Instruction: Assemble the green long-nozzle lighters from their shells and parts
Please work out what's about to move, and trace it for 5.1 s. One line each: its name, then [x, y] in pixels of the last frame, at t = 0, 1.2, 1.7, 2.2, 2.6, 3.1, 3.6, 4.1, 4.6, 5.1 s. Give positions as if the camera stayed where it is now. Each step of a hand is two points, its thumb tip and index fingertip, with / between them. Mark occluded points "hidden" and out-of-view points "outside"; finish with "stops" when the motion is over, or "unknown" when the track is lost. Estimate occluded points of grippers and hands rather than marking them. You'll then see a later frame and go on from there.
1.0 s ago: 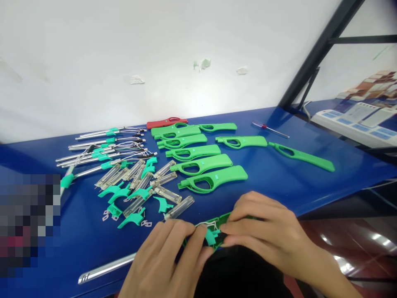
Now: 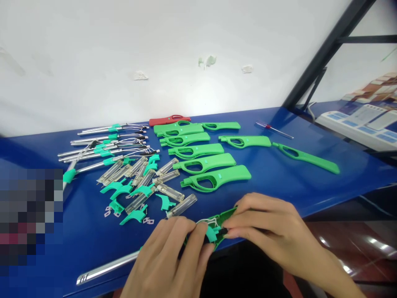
teal plastic trigger: [212, 233] [210, 233] [211, 233] [210, 233] [208, 233] [204, 231] stops
left hand: [197, 247]/[204, 240] [195, 246]/[204, 238] [198, 250]/[207, 237] [197, 243]/[208, 228] [198, 240]/[208, 227] [191, 237]/[202, 223] stops
right hand: [228, 231]/[223, 231] [231, 224]/[228, 239] [229, 231]/[228, 234] [233, 232]/[229, 235] [232, 230]/[225, 231] [230, 228]/[221, 229] [229, 230]/[220, 229] [232, 231]/[219, 232] [226, 232]/[219, 232] [226, 231]/[217, 229]

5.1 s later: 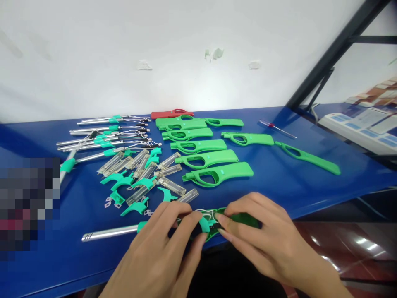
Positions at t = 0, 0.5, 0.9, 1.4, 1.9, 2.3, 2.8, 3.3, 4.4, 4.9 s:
right hand: [227, 226]/[218, 223] [228, 228]/[221, 228] [226, 222]/[222, 221] [232, 224]/[225, 224] [231, 226]/[222, 231] [231, 226]/[222, 233] [227, 222]/[222, 230] [229, 219]/[227, 236] [226, 219]/[264, 256] [227, 222]/[250, 258]

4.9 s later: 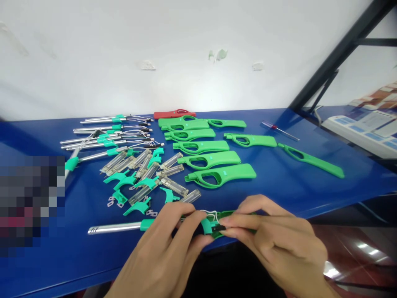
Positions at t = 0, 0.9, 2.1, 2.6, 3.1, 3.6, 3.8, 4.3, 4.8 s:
right hand: [230, 223]/[253, 261] [233, 228]/[235, 251] [229, 226]/[234, 248] [230, 225]/[265, 264] [231, 223]/[251, 253] [237, 226]/[256, 264] [240, 227]/[256, 266] [242, 229]/[255, 267] [244, 229]/[257, 267]

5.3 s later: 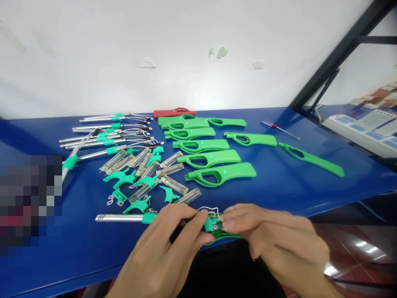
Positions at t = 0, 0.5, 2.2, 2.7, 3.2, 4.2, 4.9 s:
teal plastic trigger: [209, 224] [207, 224] [209, 227] [211, 229] [214, 235] stops
left hand: [200, 234]/[209, 217] [194, 231]/[208, 218] [186, 233]/[209, 223] [191, 236]/[210, 228] [194, 243]/[213, 235] [180, 237]/[209, 222] [177, 236]/[208, 226]
right hand: [247, 226]/[254, 264] [245, 226]/[255, 263] [243, 233]/[250, 276] [241, 232]/[238, 254] [238, 239]/[235, 247] [239, 246]/[237, 252] [247, 232]/[237, 234]

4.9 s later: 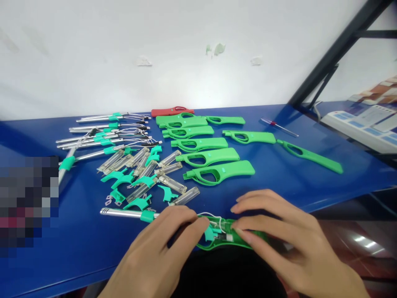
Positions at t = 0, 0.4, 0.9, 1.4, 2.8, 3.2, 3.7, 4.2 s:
left hand: [176, 235]/[207, 225] [174, 233]/[206, 226] [169, 231]/[203, 224] [171, 229]/[203, 223] [168, 229]/[201, 223] [171, 227]/[203, 225] [173, 224]/[204, 227] [176, 229]/[204, 227]
right hand: [246, 230]/[236, 232] [240, 225]/[226, 225] [233, 223]/[224, 230] [237, 225]/[225, 223] [228, 220]/[219, 219] [225, 216]/[219, 216] [219, 209]/[215, 209] [220, 206]/[215, 208]

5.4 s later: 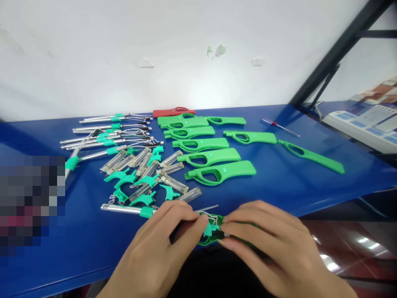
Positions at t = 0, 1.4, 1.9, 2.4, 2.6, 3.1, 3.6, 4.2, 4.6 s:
teal plastic trigger: [209, 229] [208, 230] [213, 224] [218, 222] stops
left hand: [189, 224]/[202, 224] [192, 235]/[209, 226] [196, 247]/[212, 218] [213, 245]/[213, 235] [211, 251]/[215, 238] [212, 244]/[215, 231] [207, 245]/[219, 229] [201, 238]/[219, 228] [204, 239]/[219, 228]
right hand: [227, 234]/[223, 232] [225, 236]/[220, 234] [235, 228]/[227, 200] [233, 227]/[223, 213] [231, 228]/[223, 214] [233, 226]/[226, 211] [233, 234]/[226, 227] [235, 231]/[225, 227] [236, 229]/[231, 226]

